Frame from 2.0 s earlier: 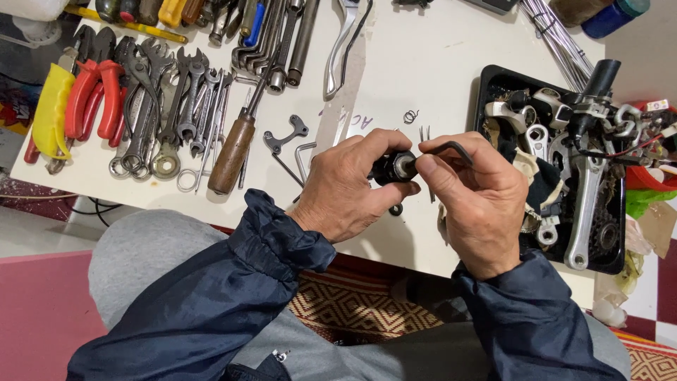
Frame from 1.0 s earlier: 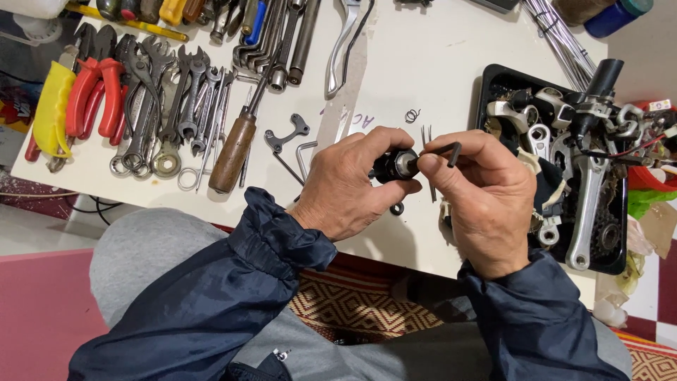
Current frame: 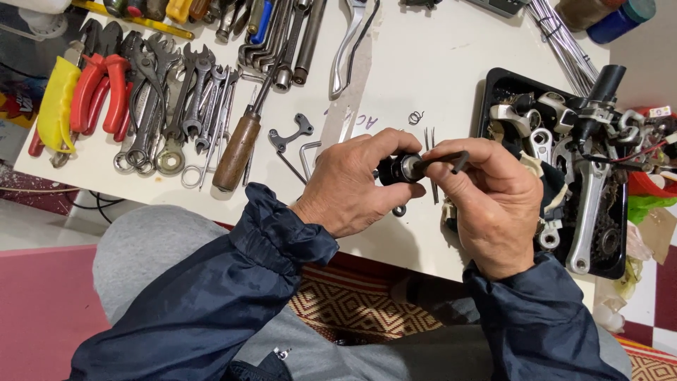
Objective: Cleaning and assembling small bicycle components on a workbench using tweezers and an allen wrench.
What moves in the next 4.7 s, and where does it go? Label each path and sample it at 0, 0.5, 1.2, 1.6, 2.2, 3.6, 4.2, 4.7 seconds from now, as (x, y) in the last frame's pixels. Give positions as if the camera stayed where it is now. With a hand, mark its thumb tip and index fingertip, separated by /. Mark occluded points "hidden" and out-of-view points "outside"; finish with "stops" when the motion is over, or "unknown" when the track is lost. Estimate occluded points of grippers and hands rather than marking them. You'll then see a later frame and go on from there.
left hand: (420, 190)/(415, 150) (423, 195)/(424, 155) (419, 190)/(418, 149) (417, 189)/(417, 147) (419, 192)/(416, 150) (417, 189)/(415, 146) (420, 191)/(416, 147) (426, 174)/(412, 144)

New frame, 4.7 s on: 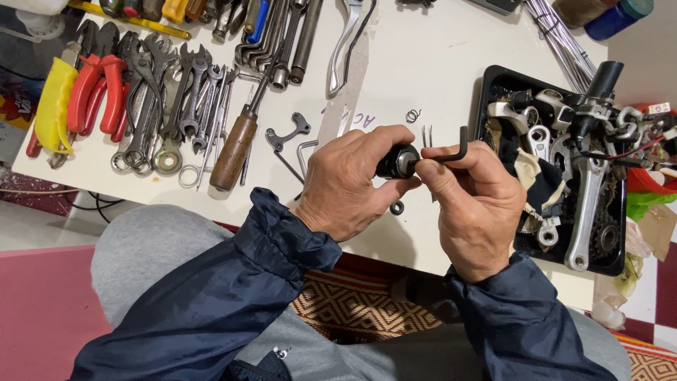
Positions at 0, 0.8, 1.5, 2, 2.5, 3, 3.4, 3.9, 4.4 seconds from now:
black bicycle component with round silver cap: (399, 162) (404, 167) (404, 163) (407, 157) (412, 168) (407, 159) (401, 145) (408, 153) (419, 164)
black allen wrench: (449, 158) (450, 148) (453, 145) (452, 145) (446, 161) (440, 160) (422, 170) (474, 143) (477, 163)
left hand: (423, 172)/(408, 142) (404, 187)/(418, 140) (409, 181)/(411, 139) (412, 178)/(419, 133) (414, 189)/(429, 144) (411, 179)/(420, 131) (380, 158)/(404, 123) (413, 178)/(424, 126) (416, 184)/(437, 136)
right hand: (425, 164)/(431, 155) (431, 158)/(438, 159) (436, 152)/(443, 156) (459, 161)/(453, 142) (456, 161)/(447, 149) (450, 177)/(446, 156) (407, 188)/(416, 155) (474, 157)/(472, 129) (481, 174)/(476, 149)

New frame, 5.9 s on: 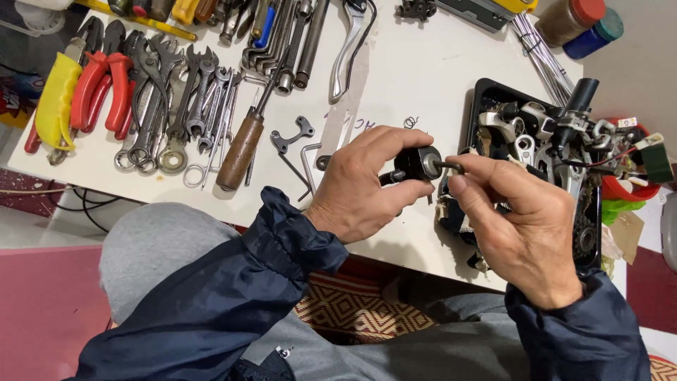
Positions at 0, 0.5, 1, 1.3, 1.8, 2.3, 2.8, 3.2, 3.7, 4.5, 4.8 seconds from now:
black bicycle component with round silver cap: (418, 164) (428, 161) (430, 167) (422, 166) (420, 169) (423, 176) (430, 185) (447, 211) (431, 173) stops
black allen wrench: (455, 166) (473, 154) (465, 167) (460, 171) (456, 172) (458, 177) (463, 187) (472, 200) (473, 175) stops
left hand: (427, 187)/(427, 140) (427, 178)/(438, 134) (434, 191)/(436, 140) (429, 186)/(427, 145) (425, 179)/(427, 151) (422, 191)/(430, 155) (428, 205)/(442, 153) (443, 232)/(464, 184) (425, 182)/(441, 148) (420, 170)/(441, 151) (425, 175)/(439, 149)
right hand: (455, 181)/(454, 158) (474, 169)/(473, 154) (466, 182)/(463, 163) (460, 186)/(460, 166) (455, 186)/(450, 173) (461, 192)/(457, 174) (473, 198)/(466, 183) (486, 193)/(472, 176) (471, 196)/(470, 173) (464, 194)/(456, 181) (461, 196)/(457, 181)

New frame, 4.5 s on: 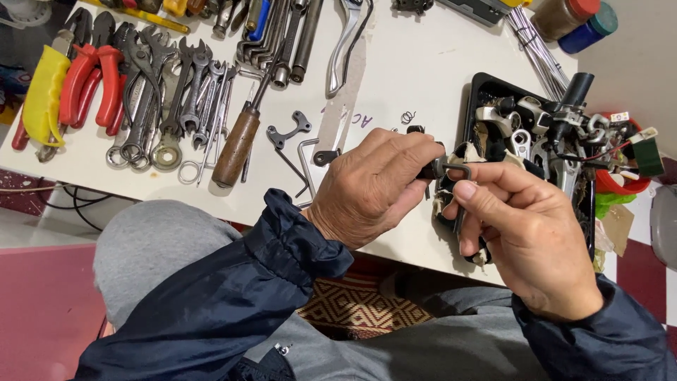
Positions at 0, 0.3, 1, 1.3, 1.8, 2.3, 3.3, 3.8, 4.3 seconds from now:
black bicycle component with round silver cap: (429, 166) (429, 167) (446, 209) (437, 171) (432, 166) (429, 165) (426, 175) (441, 215) (441, 202)
black allen wrench: (464, 169) (465, 169) (479, 197) (513, 172) (485, 183) (476, 174) (454, 171) (467, 210) (470, 203)
left hand: (418, 166)/(439, 147) (422, 170)/(437, 145) (442, 228)/(459, 187) (438, 195)/(443, 150) (431, 182)/(436, 147) (429, 183)/(437, 141) (427, 195)/(433, 143) (434, 231)/(464, 185) (436, 222)/(457, 180)
right hand: (461, 189)/(454, 177) (459, 192)/(454, 177) (492, 177)/(479, 170) (501, 177)/(488, 162) (463, 190)/(462, 168) (454, 192)/(455, 163) (457, 179)/(455, 163) (485, 209)/(465, 191) (482, 211)/(468, 190)

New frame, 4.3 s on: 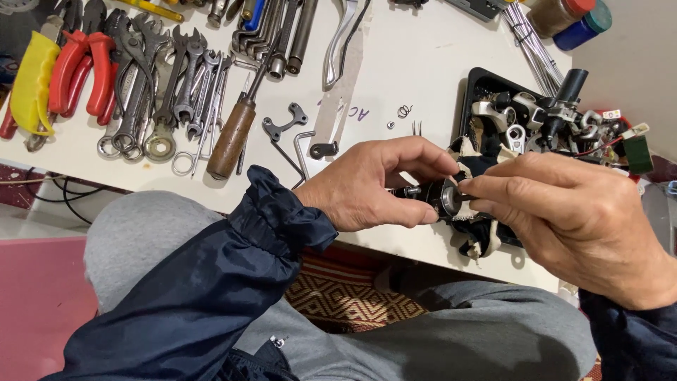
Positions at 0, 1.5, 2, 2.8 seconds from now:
black bicycle component with round silver cap: (439, 197) (428, 166) (435, 176) (426, 171)
black allen wrench: (468, 198) (466, 163) (469, 173) (458, 210)
left hand: (434, 217)/(455, 174) (426, 182)/(438, 138) (434, 199)/(448, 149) (419, 182)/(440, 151)
right hand: (480, 205)/(466, 185) (475, 169)/(470, 175) (477, 186)/(471, 160) (461, 181)/(460, 197)

